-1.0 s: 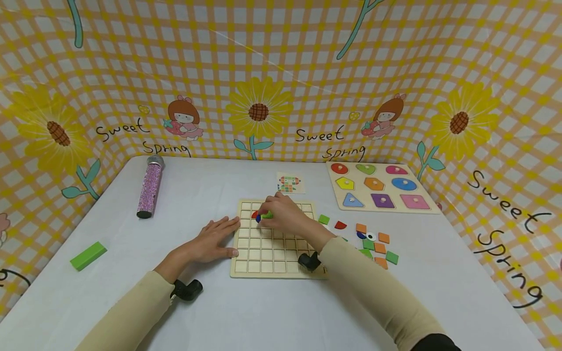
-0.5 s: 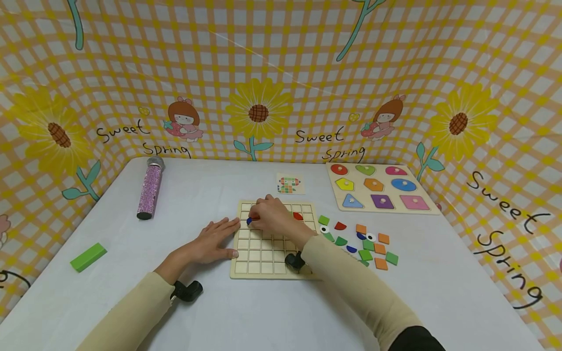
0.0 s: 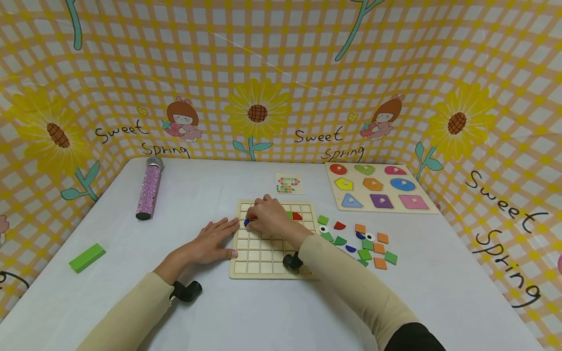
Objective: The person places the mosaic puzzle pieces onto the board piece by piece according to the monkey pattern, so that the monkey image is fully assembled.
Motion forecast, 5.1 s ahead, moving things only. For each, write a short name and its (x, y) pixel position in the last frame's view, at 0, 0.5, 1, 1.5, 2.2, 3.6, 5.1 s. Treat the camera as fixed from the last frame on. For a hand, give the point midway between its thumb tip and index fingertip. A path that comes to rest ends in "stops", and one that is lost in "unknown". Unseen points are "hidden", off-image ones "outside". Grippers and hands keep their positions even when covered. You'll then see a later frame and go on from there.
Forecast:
orange square tile: (360, 228) (360, 228) (360, 228) (360, 228) hidden (361, 229) (257, 223)
right hand: (263, 223) (263, 223) (265, 221) (301, 217) (356, 224) (374, 229) (275, 223)

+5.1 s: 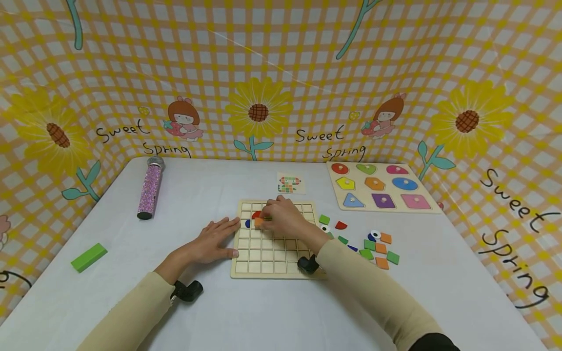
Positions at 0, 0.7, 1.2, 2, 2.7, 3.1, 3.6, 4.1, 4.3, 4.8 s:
right hand: (276, 223) (272, 223) (272, 223) (315, 219) (346, 226) stops

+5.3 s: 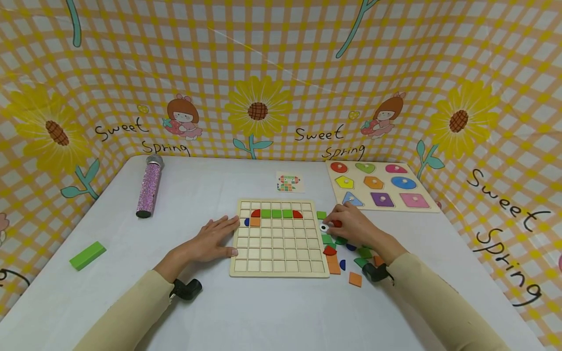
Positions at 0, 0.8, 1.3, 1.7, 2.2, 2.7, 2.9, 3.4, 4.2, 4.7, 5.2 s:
round white eye tile: (324, 227) (291, 221) (269, 219) stops
round white eye tile: (374, 233) (374, 233) (374, 233) (374, 233) (374, 233) (374, 233) (374, 233) (374, 233) (375, 233) (372, 229) (333, 221)
right hand: (338, 227) (307, 220) (286, 220) (283, 221) (282, 222) (304, 216) (324, 216) (372, 225) (387, 232) (384, 230) (347, 222)

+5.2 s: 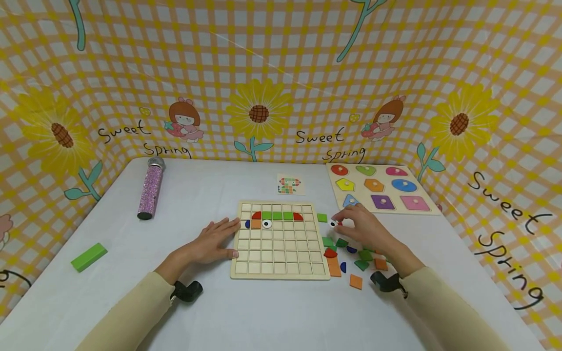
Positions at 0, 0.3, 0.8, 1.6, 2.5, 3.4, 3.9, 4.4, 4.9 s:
round white eye tile: (334, 223) (311, 223) (291, 222) stops
orange square tile: (381, 249) (381, 249) (381, 249) (381, 249) hidden (381, 248) (381, 248) (366, 239) (327, 228)
right hand: (348, 224) (326, 223) (307, 223) (304, 225) (335, 219) (389, 246) (392, 249) (379, 240) (341, 229)

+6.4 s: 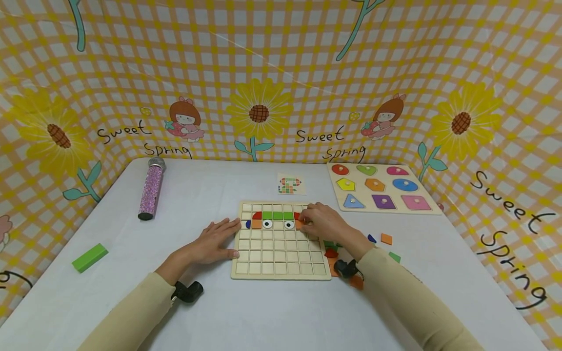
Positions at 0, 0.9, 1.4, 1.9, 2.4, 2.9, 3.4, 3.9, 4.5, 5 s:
blue semicircle tile: (353, 249) (353, 249) (353, 249) (352, 250) (352, 249) (350, 246) (349, 245) (333, 237) (312, 225) (309, 223)
right hand: (315, 225) (345, 230) (367, 249) (369, 257) (369, 257) (366, 249) (362, 247) (346, 239) (325, 226) (323, 224)

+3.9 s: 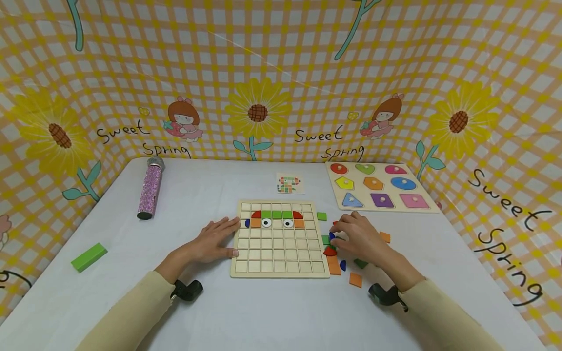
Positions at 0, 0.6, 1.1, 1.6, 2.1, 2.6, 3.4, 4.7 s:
blue semicircle tile: (332, 236) (311, 223) (308, 222) (308, 223) (308, 223) (307, 224) (307, 224) hidden
red quarter-circle tile: (330, 252) (330, 252) (330, 252) (330, 252) (330, 252) (330, 252) (330, 252) (289, 239)
right hand: (345, 237) (323, 225) (322, 223) (320, 224) (323, 223) (335, 235) (344, 251) (307, 240)

